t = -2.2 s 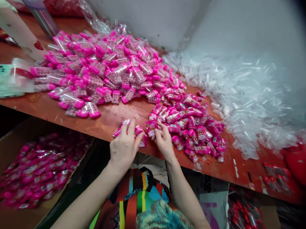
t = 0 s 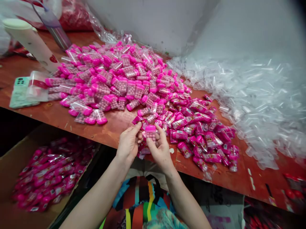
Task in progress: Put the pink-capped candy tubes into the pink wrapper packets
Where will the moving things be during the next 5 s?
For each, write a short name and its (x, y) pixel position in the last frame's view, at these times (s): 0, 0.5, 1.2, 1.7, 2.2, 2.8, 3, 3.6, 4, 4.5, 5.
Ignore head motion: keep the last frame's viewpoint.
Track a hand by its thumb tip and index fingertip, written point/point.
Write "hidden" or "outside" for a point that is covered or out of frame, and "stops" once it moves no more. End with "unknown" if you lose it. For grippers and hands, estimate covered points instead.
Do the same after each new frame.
pink printed wrapper packet: (140, 121) (143, 126) (149, 130) (148, 132) (145, 132) (147, 133) (148, 133) (153, 139) (156, 145) hidden hidden
pink-capped candy tube: (151, 132) (152, 139) (154, 139) (154, 140) (151, 142) (153, 143) (153, 144) (155, 142) (157, 147) hidden hidden
left hand: (144, 124)/(141, 130) (149, 129)/(149, 136) (154, 134)/(153, 137) (150, 133)/(145, 130) (142, 127)/(144, 137) (153, 139)/(149, 147) (153, 138)/(151, 145) (158, 145)/(157, 152) (161, 152)/(161, 159) (146, 145)/(148, 145) (149, 149)/(147, 140)
right hand: (147, 138)/(153, 125) (152, 144)/(154, 130) (150, 145)/(155, 129) (151, 145)/(153, 133) (151, 148)/(151, 137) (150, 150)/(153, 137) (150, 151)/(154, 137) (154, 150)/(157, 138) (157, 156)/(158, 142) (164, 140)/(162, 135) (154, 140)/(152, 142)

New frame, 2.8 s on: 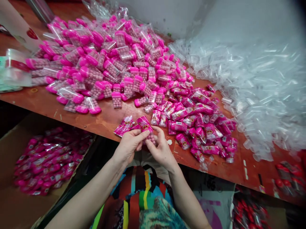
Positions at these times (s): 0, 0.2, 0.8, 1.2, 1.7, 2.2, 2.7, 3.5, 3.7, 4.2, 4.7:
pink printed wrapper packet: (144, 124) (144, 124) (150, 130) (154, 136) hidden hidden hidden hidden hidden hidden hidden
pink printed wrapper packet: hidden hidden hidden hidden (144, 136) (143, 136) (148, 130) (143, 129) (146, 127) (142, 120) (123, 110)
left hand: (150, 130)/(145, 139) (150, 129)/(147, 137) (155, 137)/(154, 144) (158, 144)/(158, 151) (143, 137)/(145, 136) (145, 140)/(144, 131) (146, 133)/(142, 141) (144, 130)/(140, 139) (148, 129)/(144, 138) (145, 120)/(141, 131) (124, 113)/(119, 119)
right hand: (146, 141)/(150, 128) (146, 142)/(151, 128) (150, 141)/(154, 129) (153, 147)/(155, 134) (162, 132)/(160, 126) (151, 131)/(149, 134) (153, 131)/(153, 125) (153, 132)/(153, 126) (149, 130)/(151, 122) (148, 121)/(144, 113) (141, 101)/(138, 99)

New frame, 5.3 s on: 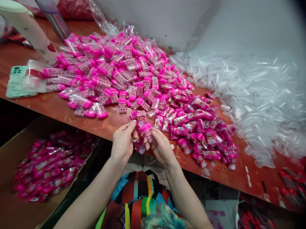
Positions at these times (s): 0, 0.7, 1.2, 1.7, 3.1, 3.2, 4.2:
pink printed wrapper packet: (138, 118) (145, 125) (149, 126) (149, 128) (149, 132) (151, 133) hidden
pink-capped candy tube: (148, 133) (154, 140) (152, 139) (156, 138) (155, 143) (155, 142) hidden
left hand: (138, 122)/(136, 128) (146, 129)/(144, 136) (150, 130)/(148, 136) (154, 133)/(152, 142) (155, 134)/(152, 144) (158, 136)/(154, 148) (151, 134)/(152, 136)
right hand: (152, 131)/(148, 130) (160, 141)/(158, 134) (157, 141)/(155, 134) (155, 143)/(158, 131) (158, 149)/(156, 138) (158, 149)/(158, 139) (168, 136)/(168, 133)

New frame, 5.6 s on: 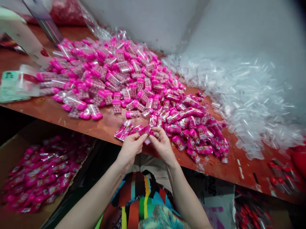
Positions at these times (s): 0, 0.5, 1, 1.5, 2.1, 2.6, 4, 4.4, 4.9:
pink printed wrapper packet: (146, 132) (132, 124) (121, 119) (124, 120) (129, 120) (135, 120) (139, 125) (142, 123) (143, 125)
pink-capped candy tube: hidden hidden (145, 113) (151, 106) (146, 130) (148, 133) (150, 135) (149, 139) (150, 138)
left hand: (149, 134)/(145, 141) (134, 126)/(130, 136) (123, 121)/(121, 127) (125, 123)/(124, 128) (134, 124)/(130, 130) (139, 125)/(138, 132) (142, 128)/(140, 134) (145, 129)/(143, 137) (147, 132)/(146, 141)
right hand: (150, 135)/(151, 130) (142, 125)/(138, 121) (138, 120)/(143, 117) (149, 113)/(151, 109) (154, 132)/(151, 126) (150, 141)/(152, 132) (150, 143)/(151, 134) (146, 146)/(148, 135) (146, 146)/(152, 130)

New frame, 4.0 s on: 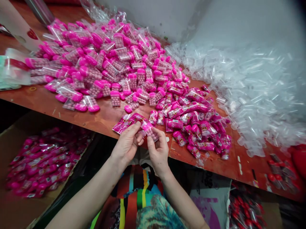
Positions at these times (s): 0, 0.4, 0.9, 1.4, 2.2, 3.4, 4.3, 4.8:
pink printed wrapper packet: (138, 119) (141, 118) (143, 119) (142, 121) (142, 122) (142, 126) (143, 128) (143, 130)
pink-capped candy tube: (150, 130) (149, 134) (150, 134) (148, 135) (149, 134) (151, 136) (150, 138) (151, 142)
left hand: (142, 123)/(139, 129) (145, 124)/(142, 132) (147, 127)/(146, 137) (147, 127)/(145, 135) (147, 130)/(146, 138) (148, 132)/(147, 141) (148, 132)/(147, 143) (144, 128)/(141, 130)
right hand: (149, 138)/(152, 129) (146, 142)/(148, 131) (145, 142)/(152, 125) (144, 143)/(151, 126) (147, 140)/(150, 127) (148, 142)/(150, 129) (150, 145)/(151, 131) (152, 148)/(152, 137)

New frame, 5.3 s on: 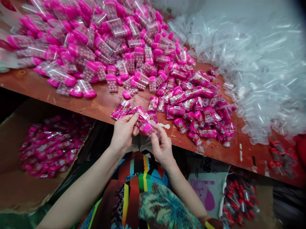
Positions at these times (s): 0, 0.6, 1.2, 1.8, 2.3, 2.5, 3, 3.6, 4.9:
pink printed wrapper packet: (142, 116) (143, 116) (146, 115) (148, 119) (147, 119) (145, 121) (147, 123) (143, 124) (153, 116)
pink-capped candy tube: (149, 130) (151, 127) (152, 125) (152, 124) (151, 127) (150, 127) (150, 126) (145, 131) hidden
left hand: (142, 114)/(139, 122) (149, 123)/(145, 124) (151, 121)/(149, 128) (154, 125)/(151, 133) (155, 124)/(147, 123) (156, 126)/(148, 125) (157, 131)/(150, 132) (150, 127)/(144, 117) (145, 118)/(145, 117)
right hand: (152, 136)/(150, 127) (152, 133)/(154, 122) (149, 132)/(154, 119) (155, 127)/(154, 118) (152, 133)/(152, 122) (152, 133)/(151, 126) (154, 135)/(151, 134) (150, 141)/(148, 131) (155, 118)/(155, 120)

